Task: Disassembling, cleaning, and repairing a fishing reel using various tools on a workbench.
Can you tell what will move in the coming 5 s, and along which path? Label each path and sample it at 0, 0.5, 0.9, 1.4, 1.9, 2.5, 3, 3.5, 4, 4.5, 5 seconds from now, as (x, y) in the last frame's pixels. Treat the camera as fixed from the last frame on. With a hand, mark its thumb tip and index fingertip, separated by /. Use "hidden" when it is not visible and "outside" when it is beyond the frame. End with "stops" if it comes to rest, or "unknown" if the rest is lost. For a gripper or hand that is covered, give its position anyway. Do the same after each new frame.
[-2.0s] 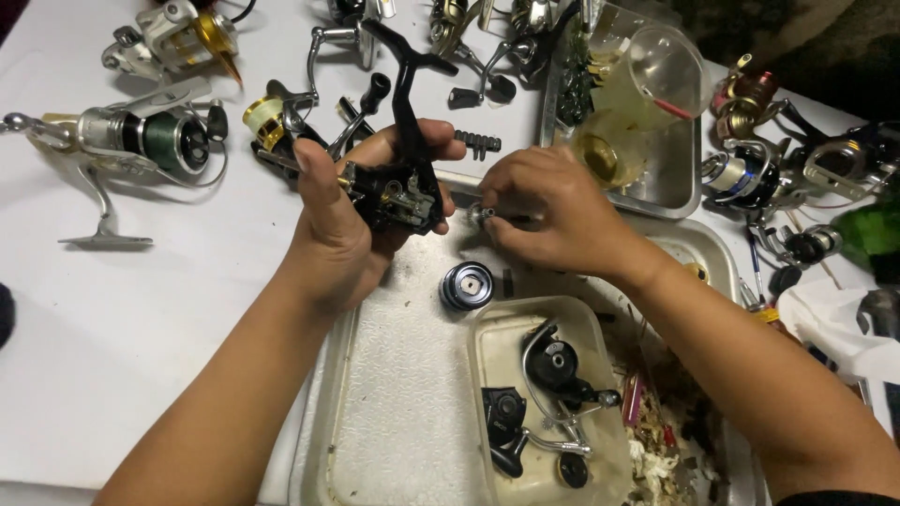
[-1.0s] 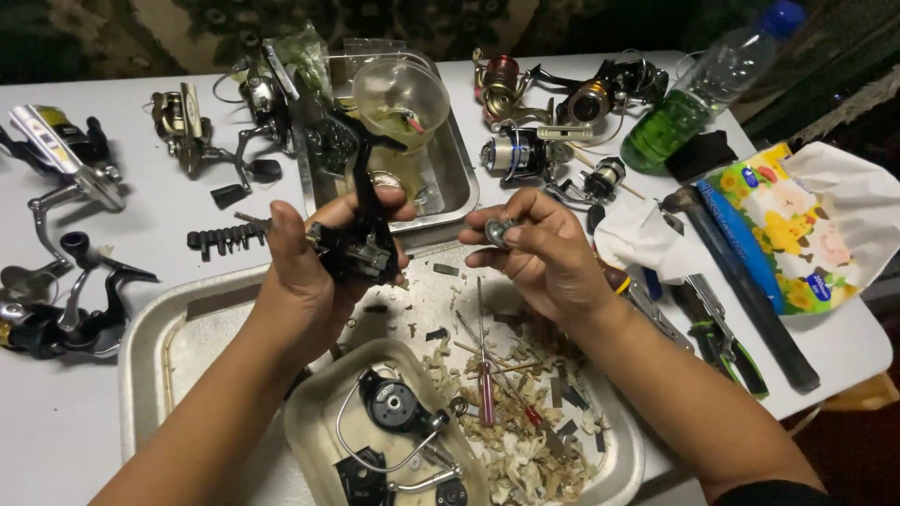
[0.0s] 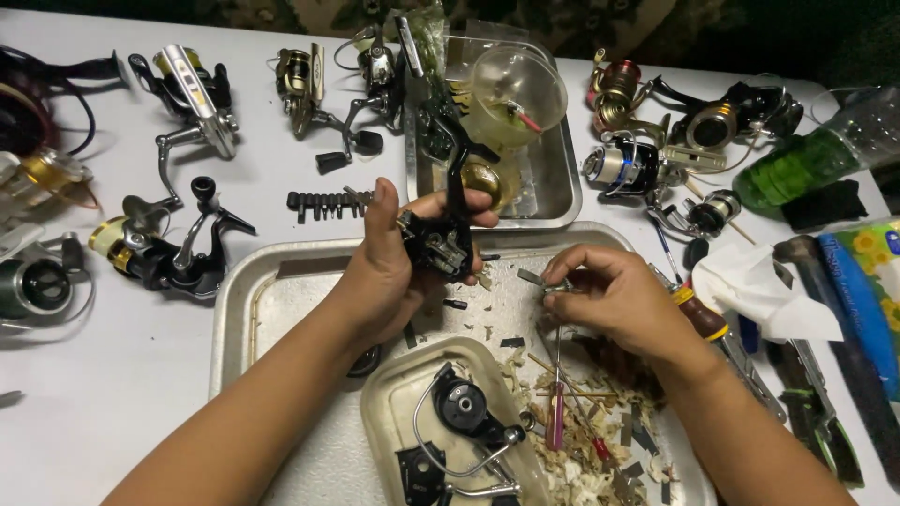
black fishing reel body: (442, 242) (451, 254) (462, 268) (477, 277) (478, 276) (478, 278) (477, 280) (486, 282) stops
small silver drive gear: (557, 287) (562, 282) (524, 281) (491, 284) (486, 282) (487, 279) (488, 282) (497, 285) (496, 286) (499, 291) (505, 289)
left hand: (382, 181)/(487, 203) (396, 193)/(497, 211) (410, 219)/(513, 227) (445, 250)/(534, 244) (455, 234)/(530, 236) (463, 229)/(525, 244) (464, 221)/(524, 252) (472, 228)/(527, 265) (473, 232)/(520, 261) (484, 244)/(535, 258) (480, 265)/(527, 252)
right hand: (548, 304)/(547, 283) (558, 300)/(545, 276) (511, 306)/(513, 265) (483, 309)/(488, 271) (479, 307)/(490, 265) (482, 305)/(491, 261) (488, 303)/(489, 256) (488, 304)/(501, 264) (489, 305)/(497, 269) (489, 313)/(498, 273) (495, 312)/(503, 271)

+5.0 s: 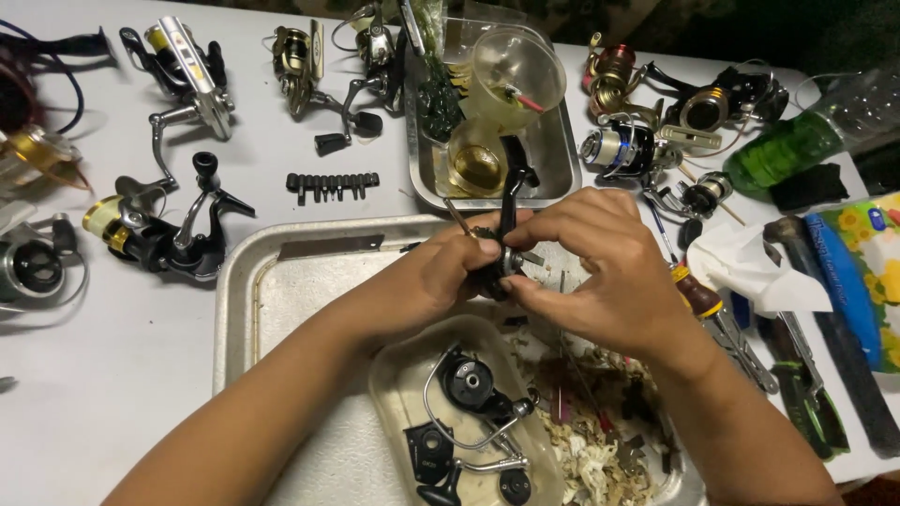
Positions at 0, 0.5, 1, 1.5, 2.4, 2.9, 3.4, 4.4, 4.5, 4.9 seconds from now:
black fishing reel body: (495, 259) (498, 255) (492, 251) (493, 253) (501, 254) (499, 255) (495, 250) (493, 244) (480, 231) (472, 231)
small silver drive gear: (510, 261) (512, 255) (505, 250) (506, 254) (510, 259) (512, 259) (506, 253) (500, 242) (486, 229) (480, 233)
left hand: (488, 235)/(530, 227) (498, 230)/(539, 220) (478, 206)/(522, 233) (485, 206)/(522, 244) (487, 216)/(531, 259) (501, 223)/(528, 222) (486, 213)/(531, 224) (484, 214)/(535, 219) (463, 197)/(519, 201) (461, 193)/(518, 189)
right hand: (501, 285)/(508, 244) (502, 276)/(510, 235) (502, 278)/(504, 230) (500, 281)/(507, 240) (504, 285)/(511, 240) (503, 286)/(514, 246) (511, 275)/(509, 232) (519, 271)/(525, 221) (591, 233)/(600, 195) (604, 490)/(584, 446)

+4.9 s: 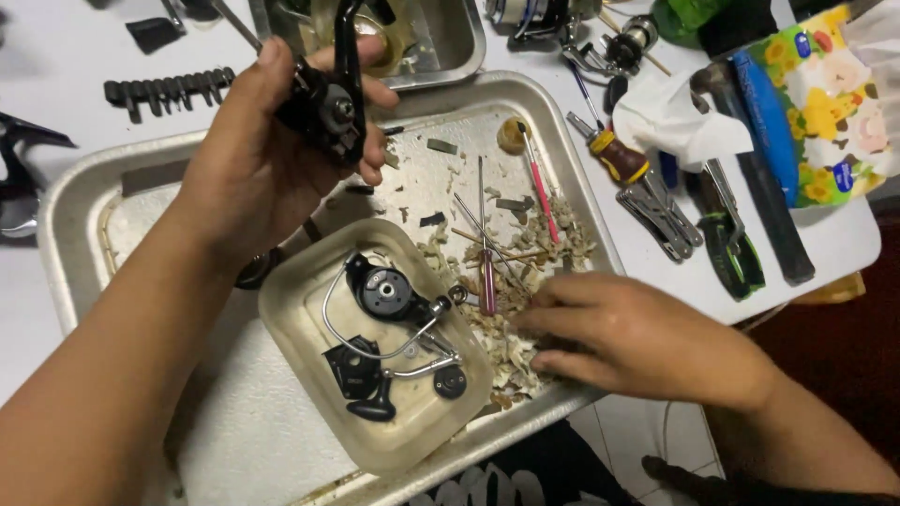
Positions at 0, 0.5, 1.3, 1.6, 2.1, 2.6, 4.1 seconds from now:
black fishing reel body: (326, 107) (320, 112) (333, 130) stops
small silver drive gear: (337, 108) (331, 114) (340, 131) stops
left hand: (278, 45)/(383, 46) (252, 42)/(383, 48) (270, 61)/(408, 73) (268, 63)/(409, 75) (269, 62)/(409, 76) (278, 61)/(412, 78) (276, 56)/(406, 69)
right hand: (530, 367)/(510, 331) (546, 353)/(520, 339) (544, 350)/(528, 352) (557, 368)/(523, 330) (539, 361)/(529, 358) (548, 349)/(525, 346) (539, 357)/(512, 341)

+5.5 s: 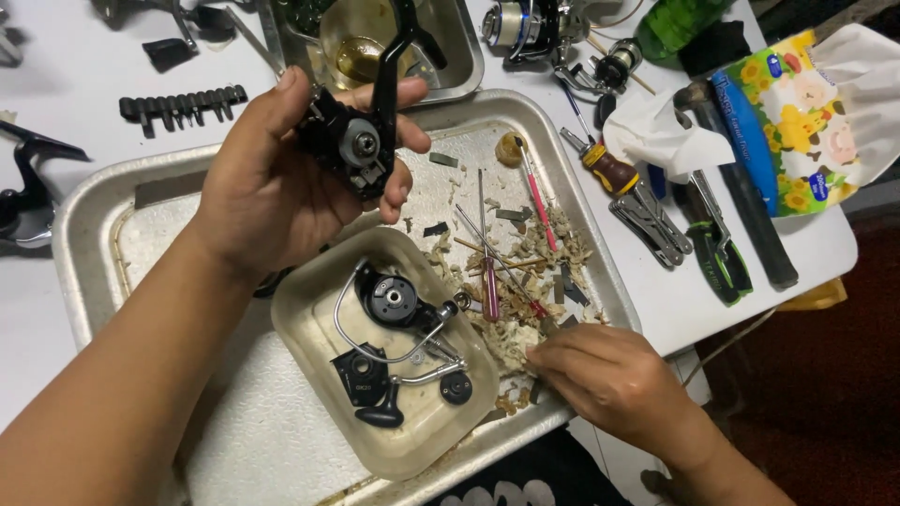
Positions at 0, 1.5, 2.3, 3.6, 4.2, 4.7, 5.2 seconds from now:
black fishing reel body: (352, 141) (337, 108) (338, 117) (278, 89) (266, 90) (256, 78) (248, 68)
small silver drive gear: (360, 142) (345, 110) (343, 117) (284, 81) (273, 80) (266, 79) (262, 73)
left hand: (301, 75)/(421, 88) (285, 51)/(374, 52) (300, 73)/(365, 63) (222, 45)/(310, 63) (209, 48)/(296, 68) (79, 10)/outside (54, 1)/outside
right hand: (533, 375)/(531, 362) (553, 311)/(576, 310) (574, 292)/(575, 262) (528, 284)/(548, 262) (402, 409)/(395, 376) (389, 366)/(377, 330) (353, 378)/(359, 342)

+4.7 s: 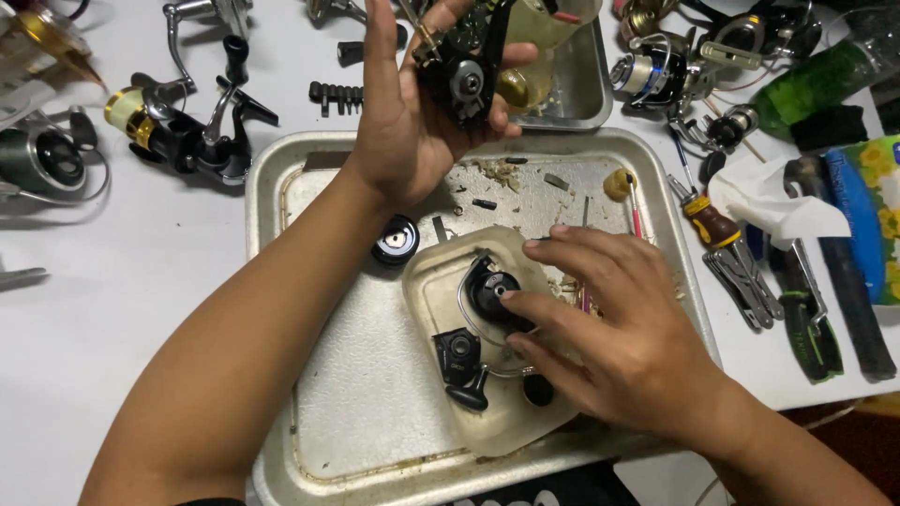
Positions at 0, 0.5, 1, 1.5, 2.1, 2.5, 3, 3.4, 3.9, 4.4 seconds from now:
black fishing reel body: (461, 80) (459, 71) (484, 110) (516, 127) (533, 159) (531, 159) (509, 112) (499, 104) stops
small silver drive gear: (468, 82) (468, 77) (482, 109) hidden hidden hidden hidden hidden hidden hidden
left hand: (379, 10)/outside (373, 2)/outside (465, 39)/(516, 15) (525, 102)/(539, 102) (564, 183)/(568, 143) (557, 192)/(564, 146) (542, 124)/(534, 95) (518, 109)/(517, 80) (516, 95)/(514, 68) (520, 95)/(516, 66)
right hand: (512, 339)/(515, 303) (470, 345)/(484, 314) (622, 101)/(660, 3) (609, 140)/(605, 137) (583, 244)/(587, 227) (620, 213)/(620, 197) (686, 232)/(682, 209) (702, 258)/(693, 226) (624, 293)/(631, 291) (668, 301)/(659, 276)

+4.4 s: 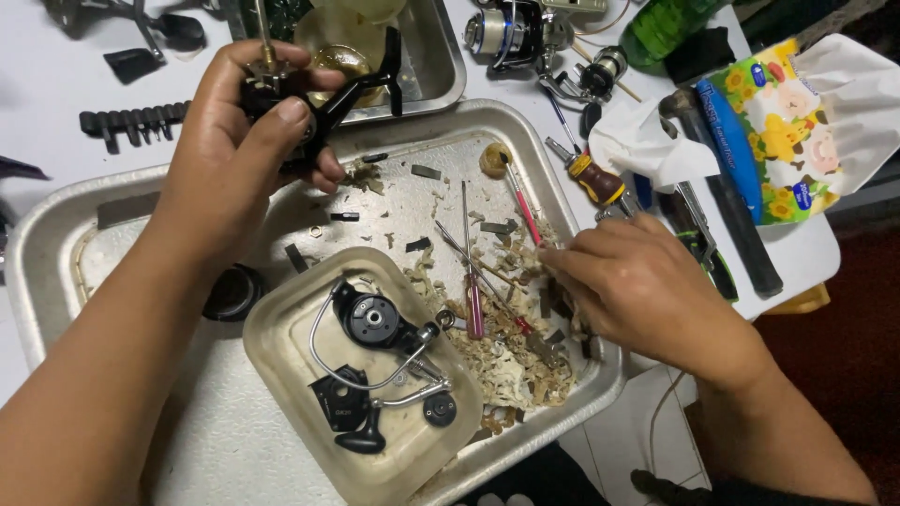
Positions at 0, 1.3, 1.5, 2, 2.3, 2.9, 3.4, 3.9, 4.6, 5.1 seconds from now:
black fishing reel body: (287, 118) (300, 105) (311, 113) (336, 129) (341, 137) (350, 141) (351, 147) (352, 154) (356, 157) (361, 166)
thin wooden stick: hidden (595, 110) (546, 10) (459, 58) (460, 70) (469, 84) (465, 89) (464, 93) (471, 96) (476, 105)
left hand: (303, 105)/(299, 66) (302, 114)/(311, 47) (324, 122)/(331, 70) (344, 127)/(361, 93) (331, 117)/(362, 97) (341, 125)/(371, 103) (350, 127)/(375, 113) (359, 138)/(381, 121) (364, 146)/(383, 135) (368, 151)/(388, 139)
right hand: (552, 286)/(541, 261) (552, 158)/(557, 145) (504, 52)/(507, 30) (429, 93)/(439, 73) (432, 100)/(446, 81) (439, 106)/(451, 94) (430, 112)/(447, 102) (428, 119)/(442, 105) (436, 127)/(453, 114) (436, 133)/(455, 122)

